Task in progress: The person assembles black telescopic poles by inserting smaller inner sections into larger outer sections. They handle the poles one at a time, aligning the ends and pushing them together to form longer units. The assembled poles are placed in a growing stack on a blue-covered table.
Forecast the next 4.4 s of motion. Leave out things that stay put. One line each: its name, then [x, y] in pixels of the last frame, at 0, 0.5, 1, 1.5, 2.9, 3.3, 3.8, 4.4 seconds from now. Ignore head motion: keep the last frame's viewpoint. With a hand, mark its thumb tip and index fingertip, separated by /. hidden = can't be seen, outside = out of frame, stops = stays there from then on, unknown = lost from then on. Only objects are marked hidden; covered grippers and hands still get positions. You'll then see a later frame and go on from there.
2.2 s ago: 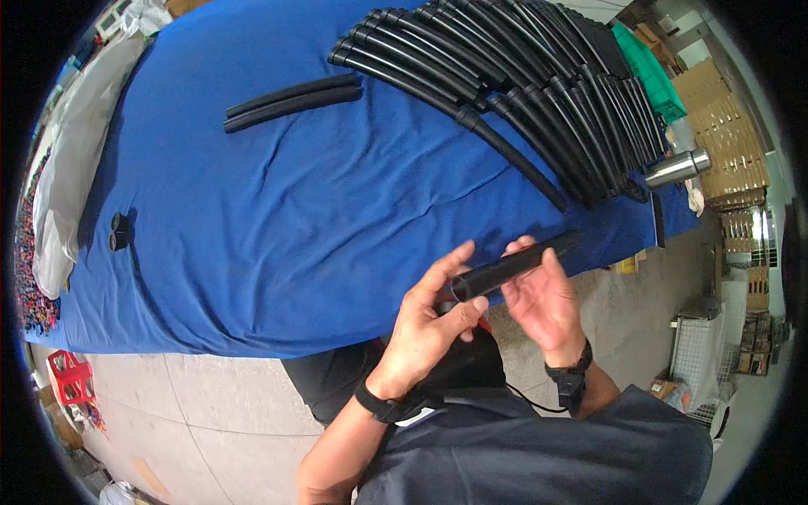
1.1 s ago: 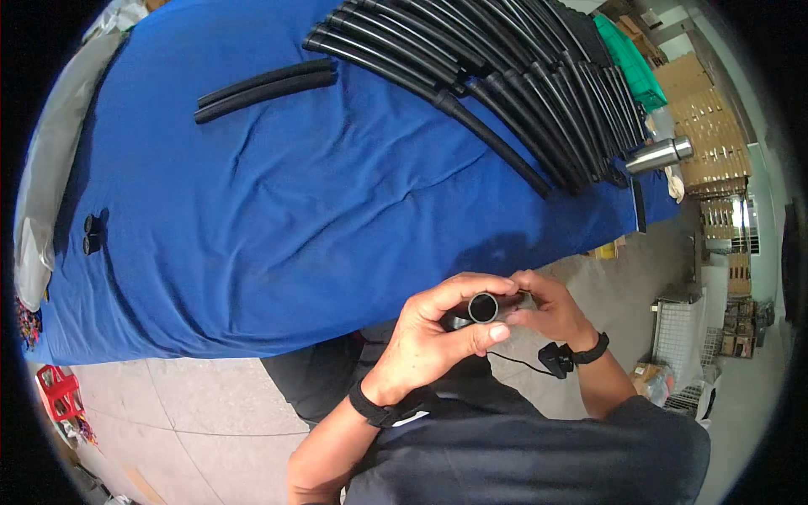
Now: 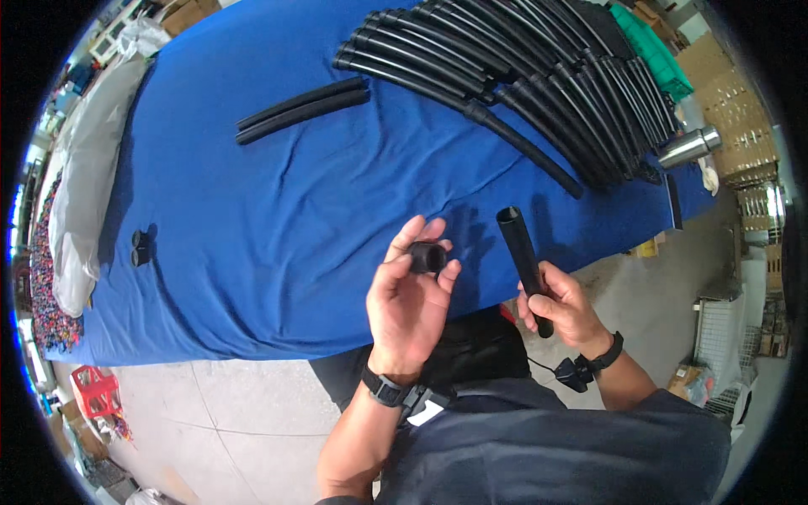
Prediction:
black plastic tube: [526, 269] [513, 271] [516, 272] [516, 272] [426, 290] [428, 282] [423, 291] [418, 286]
black end cap: [427, 258] [439, 275] [451, 287] [437, 283] [367, 240] [371, 232] [362, 248] [356, 240]
left hand: [392, 240]/[418, 216] [404, 247]/[445, 245] [413, 249]/[465, 262] [423, 249]/[448, 265] [323, 210]/[366, 223] [330, 206]/[372, 221] [305, 215]/[353, 216] [317, 214]/[356, 224]
right hand: [529, 297]/[526, 290] [522, 272]/[504, 282] [523, 275]/[505, 282] [523, 279]/[505, 279] [454, 308]/[438, 316] [451, 309]/[448, 306] [457, 326]/[444, 288] [450, 329]/[441, 284]

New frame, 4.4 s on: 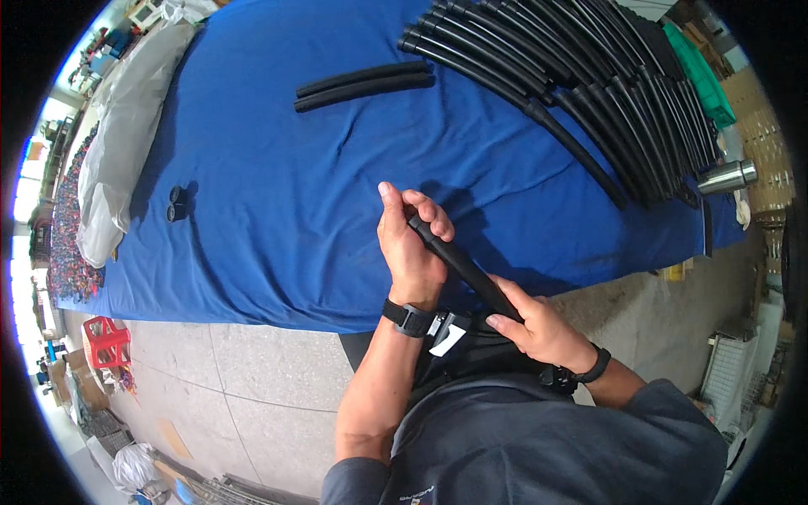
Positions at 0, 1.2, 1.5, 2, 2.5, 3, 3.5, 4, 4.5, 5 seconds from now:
black plastic tube: [468, 271] [455, 271] [459, 278] [462, 264] [451, 275] [448, 275] [449, 273] [449, 278] [440, 270] [457, 269]
black end cap: [414, 218] [383, 219] [379, 220] [382, 217] [376, 225] [376, 225] [375, 223] [368, 223] [363, 222] [369, 214]
left hand: [377, 187]/[416, 202] [400, 190]/[406, 216] [392, 190]/[400, 213] [390, 190]/[395, 212] [381, 193]/[381, 218] [380, 194]/[382, 218] [385, 197]/[385, 209] [374, 194]/[377, 209] [369, 193]/[378, 208] [383, 189]/[387, 203]
right hand: [492, 318]/[488, 273] [481, 311]/[473, 283] [497, 307]/[471, 316] [495, 310]/[489, 282] [488, 317]/[462, 308] [487, 317]/[467, 313] [487, 306]/[468, 289] [490, 304]/[471, 314] [477, 306]/[468, 302] [500, 293]/[471, 301]

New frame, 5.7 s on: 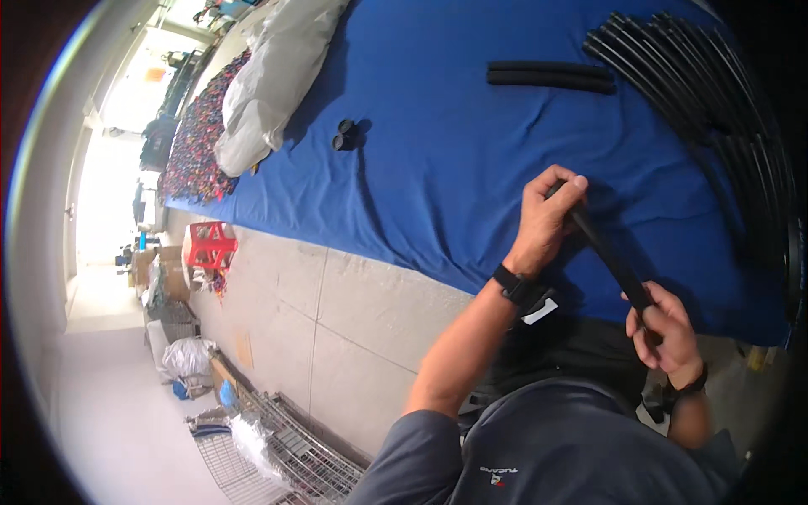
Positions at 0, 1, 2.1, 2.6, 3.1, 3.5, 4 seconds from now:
black plastic tube: [611, 258] [621, 276] [609, 283] [609, 277] [614, 265] [626, 266] [753, 210]
black end cap: [561, 193] [571, 204] [567, 202] [574, 191] [564, 200] [570, 202] [720, 158]
left hand: [579, 179]/[578, 189] [597, 205]/[589, 211] [597, 197]/[591, 204] [601, 193]/[598, 197] [594, 196]/[588, 205] [581, 195]/[575, 201] [574, 189]/[585, 186]
right hand: [642, 307]/[628, 298] [638, 315]/[622, 317] [647, 301]/[625, 310] [651, 299]/[628, 305] [634, 305]/[621, 301] [616, 311]/[624, 304] [748, 252]/[758, 233]

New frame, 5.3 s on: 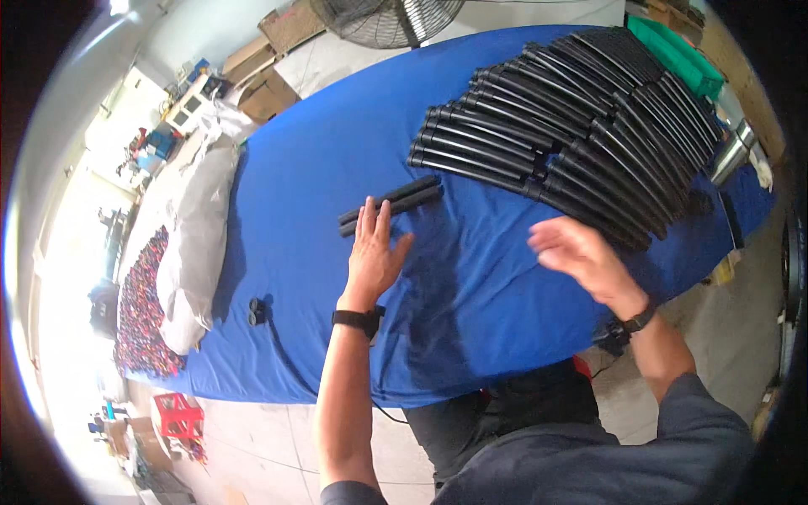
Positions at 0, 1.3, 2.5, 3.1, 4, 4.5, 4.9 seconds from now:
black plastic tube: [393, 210] [464, 246] [499, 274] [555, 316] [546, 310] [562, 279] [541, 301]
black end cap: [256, 306] [256, 306] [456, 308] [487, 326] [480, 323] [498, 325] [492, 328]
left hand: [411, 235]/[387, 205] [317, 265]/[302, 244] [454, 275]/[463, 255] [505, 335]/[524, 301] [503, 319]/[517, 293] [522, 314]/[532, 279] [521, 323]/[532, 287]
right hand: [546, 255]/[540, 229] [468, 262]/[462, 263] [510, 304]/[504, 295] [561, 327]/[573, 302] [549, 331]/[546, 301] [588, 272]/[570, 274] [565, 316]/[577, 302]

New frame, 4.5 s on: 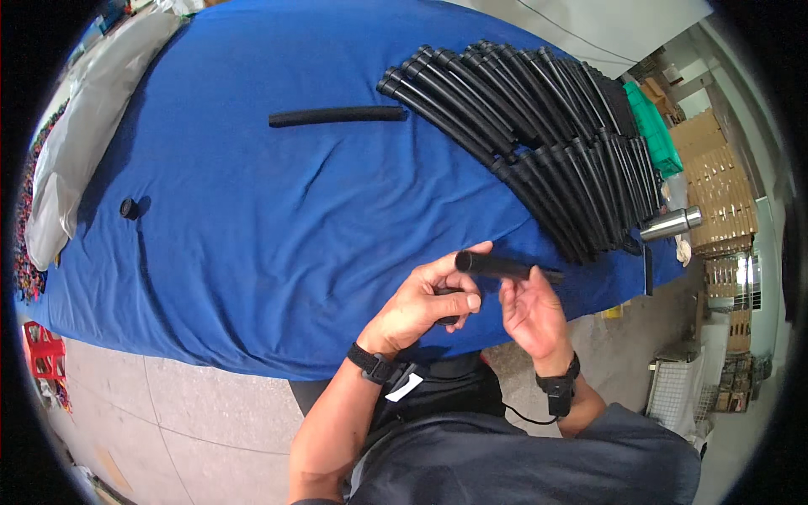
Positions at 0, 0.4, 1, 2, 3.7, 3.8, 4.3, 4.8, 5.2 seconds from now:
black plastic tube: [508, 268] [489, 285] [496, 300] [498, 264] [489, 267] [489, 268] [415, 293] [400, 280] [398, 276]
black end cap: [446, 303] [441, 306] [441, 318] [435, 270] [399, 250] [387, 253] [365, 214] [352, 219] [350, 221]
left hand: [476, 295]/[486, 259] [475, 306]/[487, 268] [478, 323]/[498, 289] [431, 261]/[445, 224] [377, 223]/[410, 234] [367, 218]/[399, 233] [324, 182]/[365, 187] [313, 188]/[354, 203] [315, 188]/[355, 207]
right hand: [536, 267]/[517, 265] [508, 307]/[524, 294] [508, 323]/[505, 296] [506, 283]/[490, 280] [498, 279]/[478, 278] [498, 279]/[479, 278] [438, 307]/[412, 318] [424, 303]/[405, 316] [418, 305]/[421, 319]

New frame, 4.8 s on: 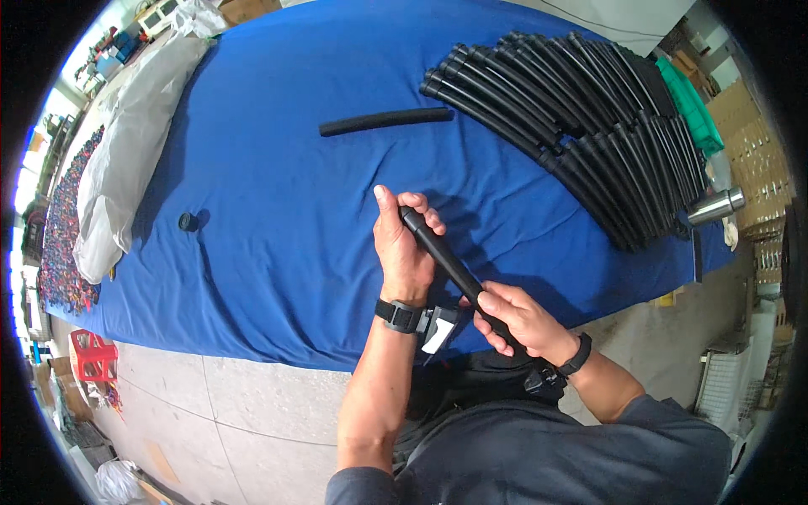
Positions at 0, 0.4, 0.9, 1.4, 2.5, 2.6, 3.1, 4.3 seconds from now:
black plastic tube: [460, 274] [457, 270] [469, 267] [458, 285] [477, 286] [482, 288] [473, 274] [475, 272]
black end cap: [412, 218] [411, 220] [416, 220] [398, 231] [411, 221] stops
left hand: [372, 191]/[412, 203] [374, 191]/[413, 206] [363, 192]/[419, 194] [367, 192]/[392, 211] [427, 210]/[423, 213] [431, 210]/[427, 212] [428, 210]/[424, 211] [423, 201]/[425, 213]
right hand: [482, 295]/[464, 307] [476, 297]/[480, 311] [489, 300]/[493, 281] [482, 323]/[480, 330] [505, 308]/[480, 317] [510, 312]/[485, 331] [496, 318]/[499, 298] [504, 315]/[498, 313]

